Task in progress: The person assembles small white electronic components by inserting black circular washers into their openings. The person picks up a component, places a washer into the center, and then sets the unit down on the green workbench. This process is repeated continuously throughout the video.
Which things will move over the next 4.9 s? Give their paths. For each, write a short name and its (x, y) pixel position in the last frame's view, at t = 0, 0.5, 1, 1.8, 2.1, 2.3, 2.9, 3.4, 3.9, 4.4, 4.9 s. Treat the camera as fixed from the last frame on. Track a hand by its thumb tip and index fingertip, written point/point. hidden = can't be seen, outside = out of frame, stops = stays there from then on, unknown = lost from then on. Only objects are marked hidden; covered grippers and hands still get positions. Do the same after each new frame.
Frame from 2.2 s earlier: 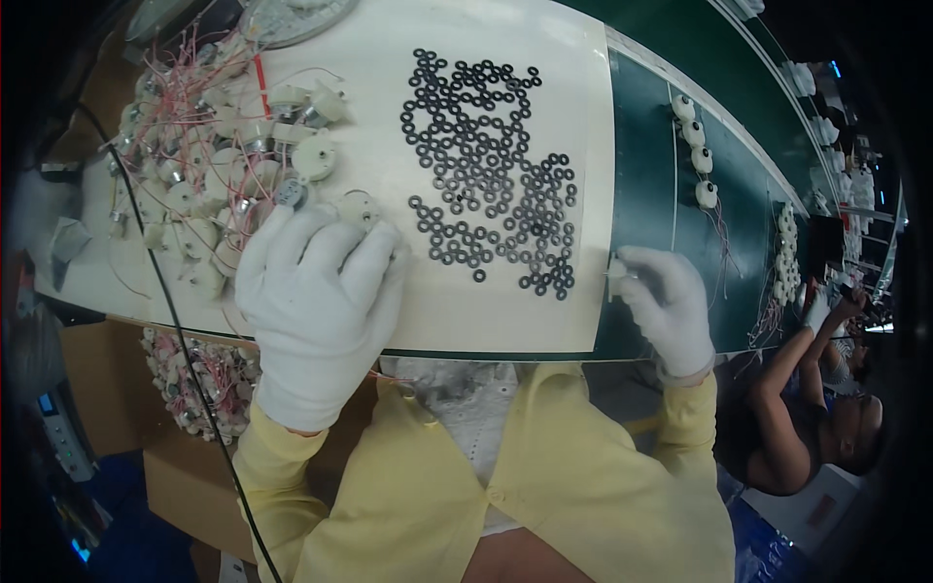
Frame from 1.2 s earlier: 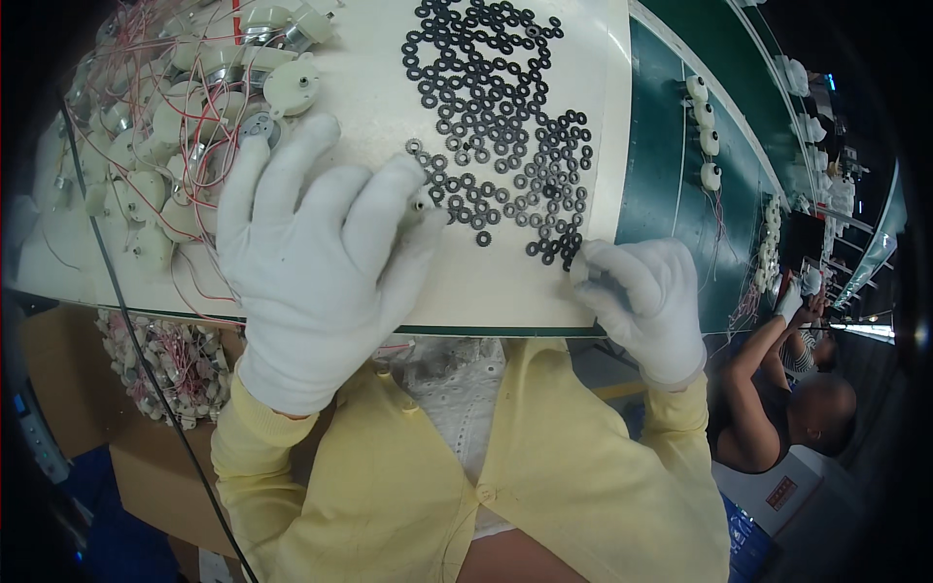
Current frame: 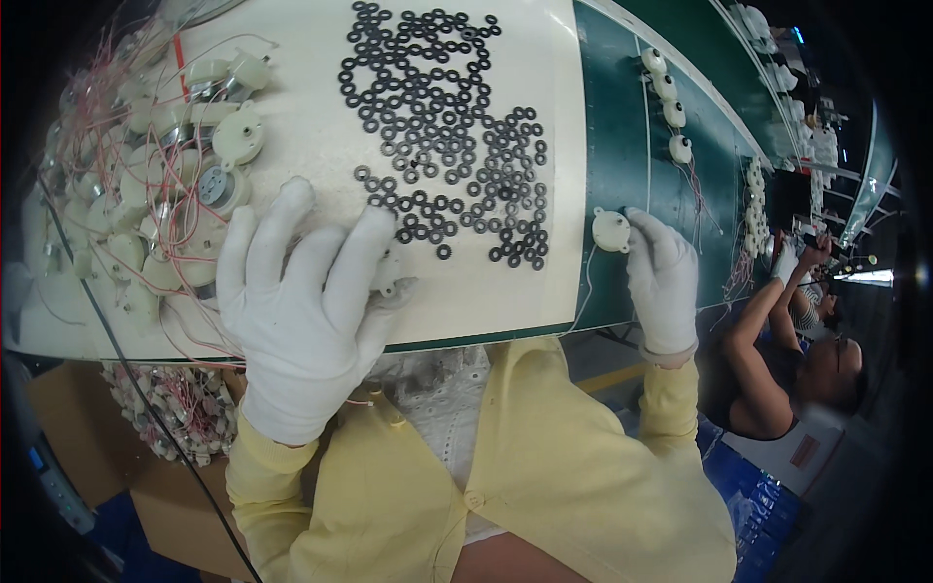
white motor component with wires: (611, 230) (573, 233) (566, 280) (555, 270) (561, 278) (560, 279) (576, 266) (590, 264) (612, 226) (669, 126) (669, 126)
white motor component with wires: (385, 274) (384, 274) (392, 275) (398, 276) (398, 277) (398, 277) (395, 272) (388, 271) (381, 269) (410, 328) (590, 347)
left hand: (374, 282)/(376, 213) (368, 285)/(377, 214) (378, 288)/(381, 215) (390, 277)/(387, 213) (387, 279)/(388, 214) (388, 282)/(386, 215) (385, 271)/(387, 210) (374, 273)/(386, 209) (372, 274)/(378, 212) (397, 313)/(397, 258) (359, 214)/(354, 145)
right hand: (636, 232)/(628, 214) (560, 264)/(584, 206) (565, 299)/(568, 264) (555, 280)/(562, 267) (572, 295)/(571, 274) (564, 295)/(569, 275) (570, 254)/(577, 241) (596, 267)/(610, 241) (591, 248)/(615, 242) (616, 289)/(644, 248) (611, 280)/(510, 279)

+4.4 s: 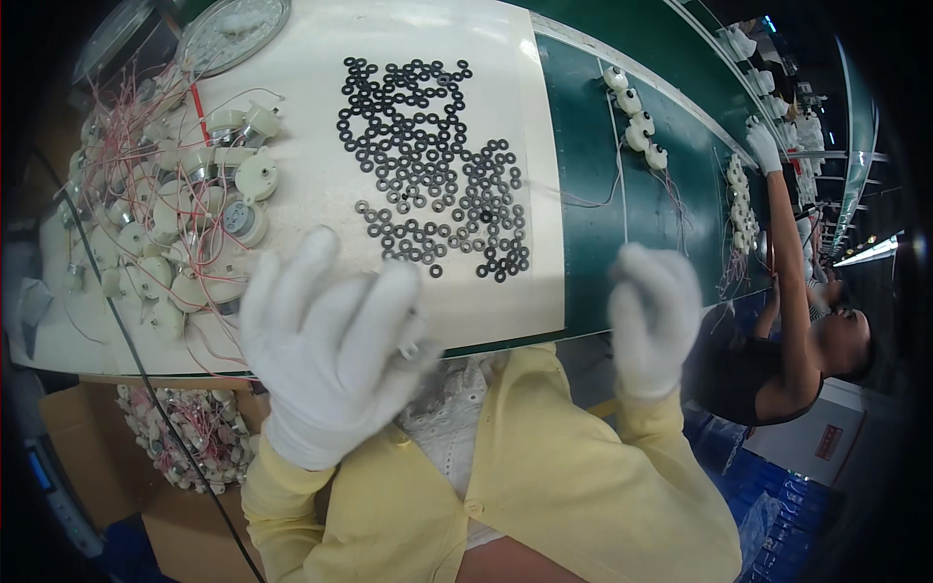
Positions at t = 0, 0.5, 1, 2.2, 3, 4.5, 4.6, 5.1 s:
white motor component with wires: (411, 335) (573, 347) (579, 267) (551, 265) (580, 268) (649, 188) (649, 183) (648, 169)
white motor component with wires: (257, 176) (257, 176) (262, 177) (324, 212) (328, 212) (324, 218) (325, 218) (337, 235)
left hand: (400, 324)/(397, 273) (364, 234)/(357, 178) (272, 180)/(258, 145) (338, 214)/(337, 181) (338, 218)/(341, 181) (328, 230)/(341, 179) (328, 230)/(340, 179) (324, 242)/(333, 185)
right hand: (601, 295)/(619, 251) (589, 281)/(497, 288) (563, 271)/(576, 247) (543, 290)/(550, 252) (581, 254)/(579, 236) (641, 222)/(637, 218) (643, 219)/(638, 213) (611, 235)/(608, 216)

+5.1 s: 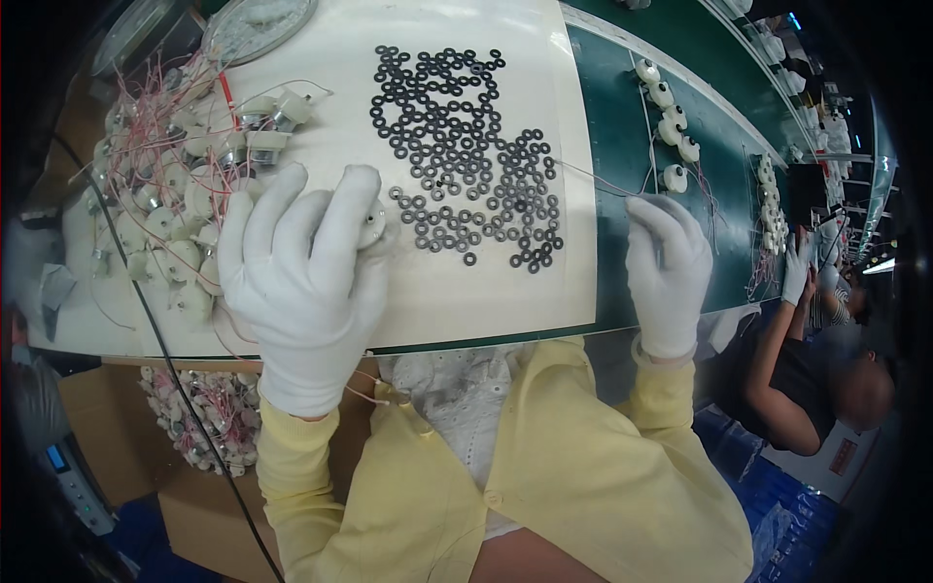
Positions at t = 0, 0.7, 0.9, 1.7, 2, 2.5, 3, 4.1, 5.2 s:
white motor component with wires: (366, 223) (454, 335) (499, 362) (597, 254) (597, 251) (588, 244) (584, 263) (632, 252) (689, 181)
white motor component with wires: (267, 147) (267, 147) (267, 147) (312, 129) (310, 188) (342, 251) (348, 260) hidden (342, 328)
left hand: (353, 229)/(361, 173) (461, 359)/(400, 223) (512, 394)/(465, 267) (359, 125)/(350, 105) (350, 210)/(347, 165) (368, 273)/(357, 218) (373, 271)/(367, 221) (368, 275)/(362, 222) (358, 318)/(320, 260)
right hand: (642, 226)/(639, 207) (443, 364)/(458, 241) (447, 419)/(451, 250) (585, 268)/(595, 239) (586, 260)/(589, 229) (578, 258)/(586, 231) (570, 269)/(587, 250) (659, 225)/(659, 215) (525, 314)/(543, 244)

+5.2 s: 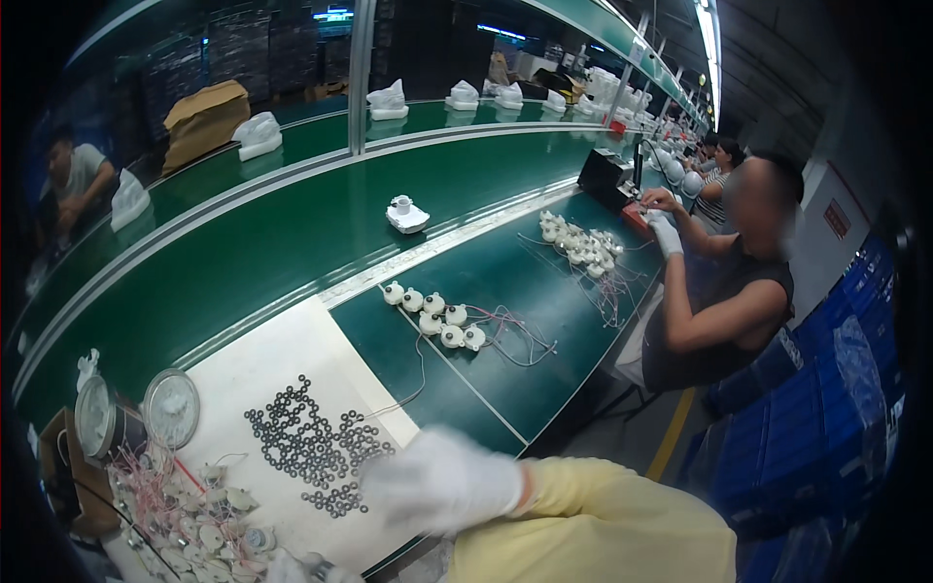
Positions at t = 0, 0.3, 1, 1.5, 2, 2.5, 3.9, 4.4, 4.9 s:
white motor component with wires: (328, 573) outside (474, 440) (452, 438) (447, 439) (434, 435) (459, 443) (488, 404) (480, 404)
left hand: (334, 564)/(293, 543) outside/(339, 561) (243, 502)/(217, 482) (261, 500)/(240, 481) (327, 537)/(300, 512) (336, 539)/(299, 515) (341, 539)/(304, 512) stops
right hand: (402, 519)/(369, 486) outside (461, 453)/(444, 437) (442, 450)/(444, 427) (440, 445)/(442, 423) (439, 445)/(426, 424) (455, 453)/(458, 430) (471, 394)/(470, 382) (471, 411)/(470, 388)

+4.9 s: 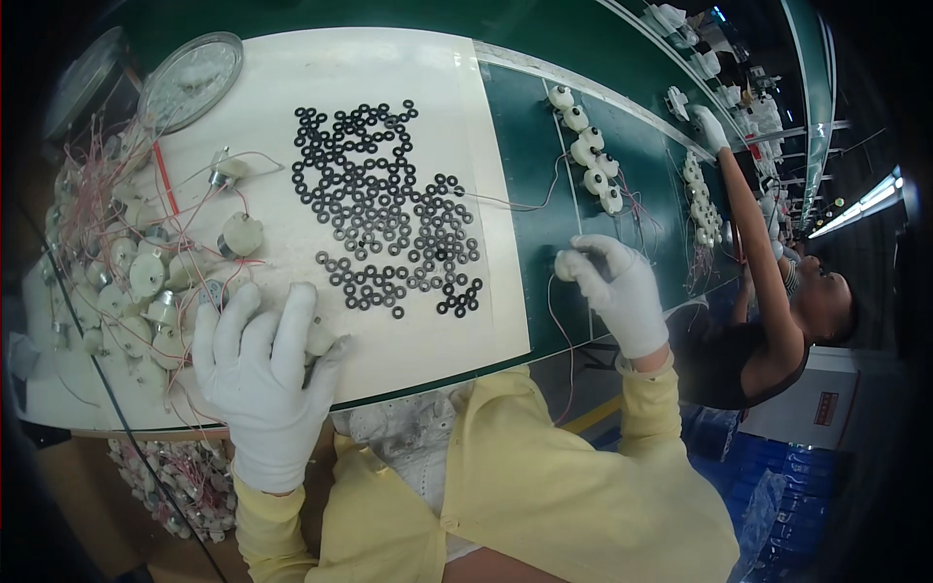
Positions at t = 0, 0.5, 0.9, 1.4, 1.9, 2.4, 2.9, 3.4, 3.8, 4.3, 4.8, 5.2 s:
white motor component with wires: (570, 265) (603, 249) (621, 200) (625, 188) stops
white motor component with wires: (319, 340) (312, 338) (313, 337) (309, 351) (479, 366) (583, 242) (621, 306) (605, 301) (551, 269) (540, 261) stops
white motor component with wires: hidden hidden hidden hidden hidden (281, 332) (273, 321) (259, 337) (263, 344) (274, 349) (287, 351) (308, 359)
left hand: (326, 345)/(305, 288) (326, 342)/(300, 288) (322, 340)/(295, 288) (322, 366)/(279, 318) (460, 405)/(461, 363) (428, 375)/(442, 338) (313, 326)/(304, 292) (280, 332)/(262, 301) (269, 342)/(249, 307) (274, 353)/(258, 321) (290, 355)/(264, 309) (321, 356)/(286, 312)
right hand: (559, 266)/(570, 242) (590, 254)/(605, 232) (616, 216)/(624, 189) (646, 241)/(649, 212) (485, 435)/(448, 315) (636, 258)/(584, 168) (650, 260)/(633, 276) (613, 276)/(609, 280) (536, 270)/(544, 254) (530, 264)/(536, 243) (529, 263)/(535, 240) (522, 262)/(532, 239)

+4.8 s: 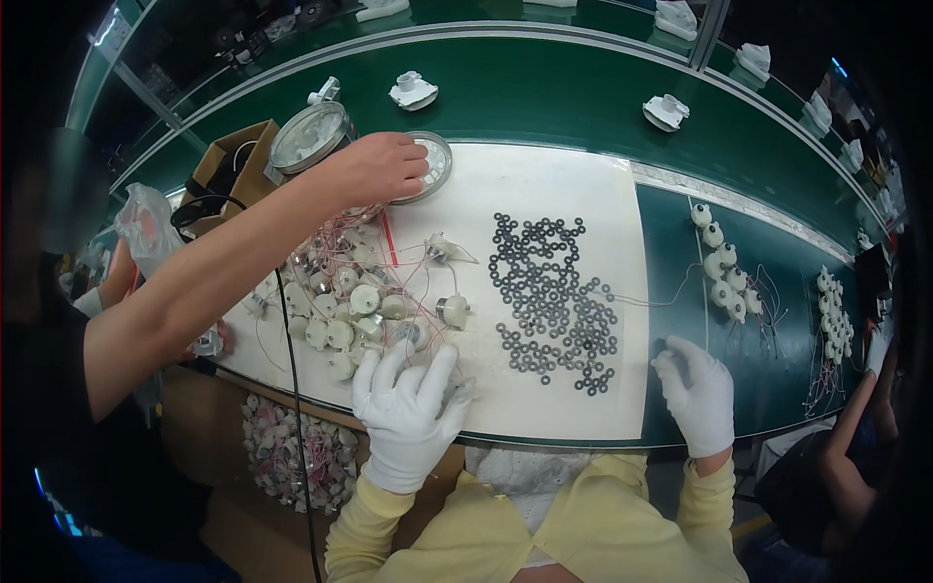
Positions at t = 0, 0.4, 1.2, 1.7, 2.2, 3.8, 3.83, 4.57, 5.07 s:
white motor component with wires: (668, 364) (665, 366) (636, 378) (625, 382) (625, 396) (741, 335) (739, 334) (766, 343) (766, 343)
white motor component with wires: (453, 385) (466, 397) (476, 410) (474, 406) (471, 405) hidden hidden hidden hidden
left hand: (453, 390)/(446, 350) (476, 399)/(462, 358) (484, 409)/(475, 377) (485, 410)/(477, 379) (477, 406)/(474, 376) (419, 385)/(375, 356) (419, 384)/(371, 356) (479, 380)/(459, 340) (463, 388)/(452, 347)
right hand: (659, 365)/(668, 345) (655, 363)/(665, 344) (636, 388)/(641, 365) (625, 395)/(629, 372) (626, 400)/(636, 389) (721, 342)/(737, 334) (719, 337)/(736, 329) (456, 444)/(449, 395) (419, 450)/(416, 391)

